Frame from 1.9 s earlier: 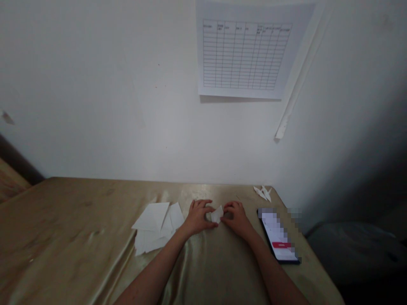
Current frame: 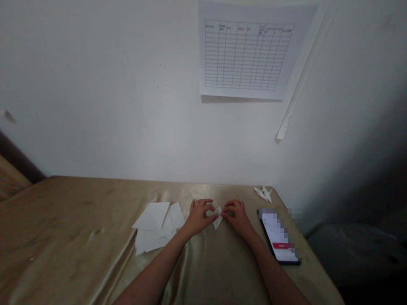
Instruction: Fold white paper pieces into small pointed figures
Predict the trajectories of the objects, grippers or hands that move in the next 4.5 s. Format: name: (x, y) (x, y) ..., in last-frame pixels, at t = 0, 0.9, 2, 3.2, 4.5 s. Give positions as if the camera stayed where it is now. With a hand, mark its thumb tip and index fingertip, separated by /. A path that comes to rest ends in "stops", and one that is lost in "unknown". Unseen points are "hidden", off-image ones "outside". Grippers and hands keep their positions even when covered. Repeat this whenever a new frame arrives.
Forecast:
left hand: (217, 217)/(216, 212) (216, 208)/(217, 208) stops

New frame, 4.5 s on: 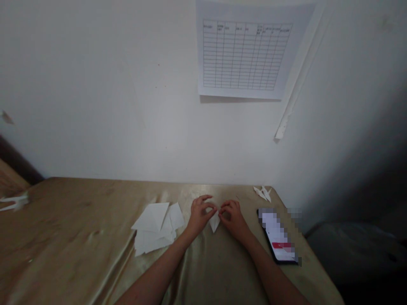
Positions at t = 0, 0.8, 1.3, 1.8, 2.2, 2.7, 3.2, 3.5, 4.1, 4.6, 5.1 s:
small folded white paper: (215, 220) (216, 219) (220, 214) (220, 215) (218, 217) (217, 217) (217, 217) (217, 216) (218, 216) (215, 212) (216, 213)
left hand: (216, 209)/(216, 209) (217, 209)/(219, 208) (214, 210)/(216, 208) (215, 217)/(217, 214) (215, 216)/(215, 215) (213, 214)/(214, 215) (214, 216)/(213, 215) (214, 216)/(213, 215) (214, 215)/(213, 215) (212, 212)/(212, 207) (216, 221)/(220, 212)
right hand: (220, 215)/(219, 215) (222, 213)/(220, 215) (228, 211)/(225, 212) (226, 212)/(223, 213) (224, 214)/(222, 214) (223, 215)/(221, 215) (219, 217)/(221, 214) (217, 220)/(220, 214) (215, 230)/(220, 213) (220, 218)/(221, 214) (221, 217)/(220, 217)

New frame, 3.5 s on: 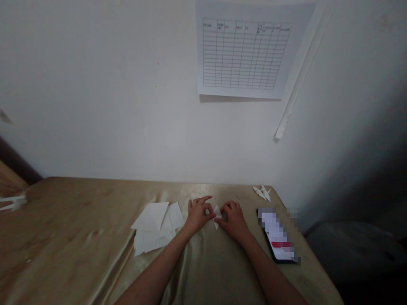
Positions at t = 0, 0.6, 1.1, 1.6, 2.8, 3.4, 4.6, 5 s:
left hand: (213, 215)/(213, 215) (213, 215)/(212, 215) (212, 212)/(212, 207) (215, 221)/(219, 212) (216, 219)/(218, 208) (216, 219)/(217, 206) (211, 214)/(211, 195) (215, 220)/(218, 208)
right hand: (217, 220)/(220, 213) (215, 229)/(219, 212) (220, 218)/(220, 214) stops

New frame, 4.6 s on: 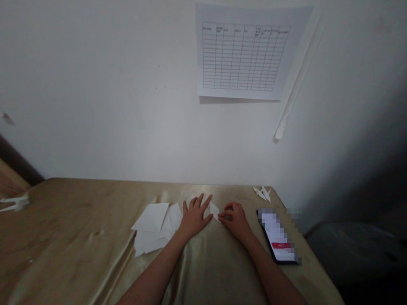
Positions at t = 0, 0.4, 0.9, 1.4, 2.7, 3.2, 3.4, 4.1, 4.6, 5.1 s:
left hand: (211, 215)/(211, 196) (215, 221)/(218, 209) (214, 216)/(216, 205) (211, 209)/(212, 199) (215, 216)/(218, 207) (212, 209)/(212, 199) (212, 209)/(212, 199) (212, 216)/(212, 215) (212, 216)/(215, 211) (212, 215)/(214, 211)
right hand: (220, 218)/(219, 216) (220, 218)/(219, 216) (219, 217)/(219, 217) (220, 218)/(219, 217) (220, 218)/(219, 217) (219, 218)/(219, 217) (218, 220)/(219, 216) (226, 212)/(223, 211) (220, 216)/(216, 207) (223, 215)/(224, 203)

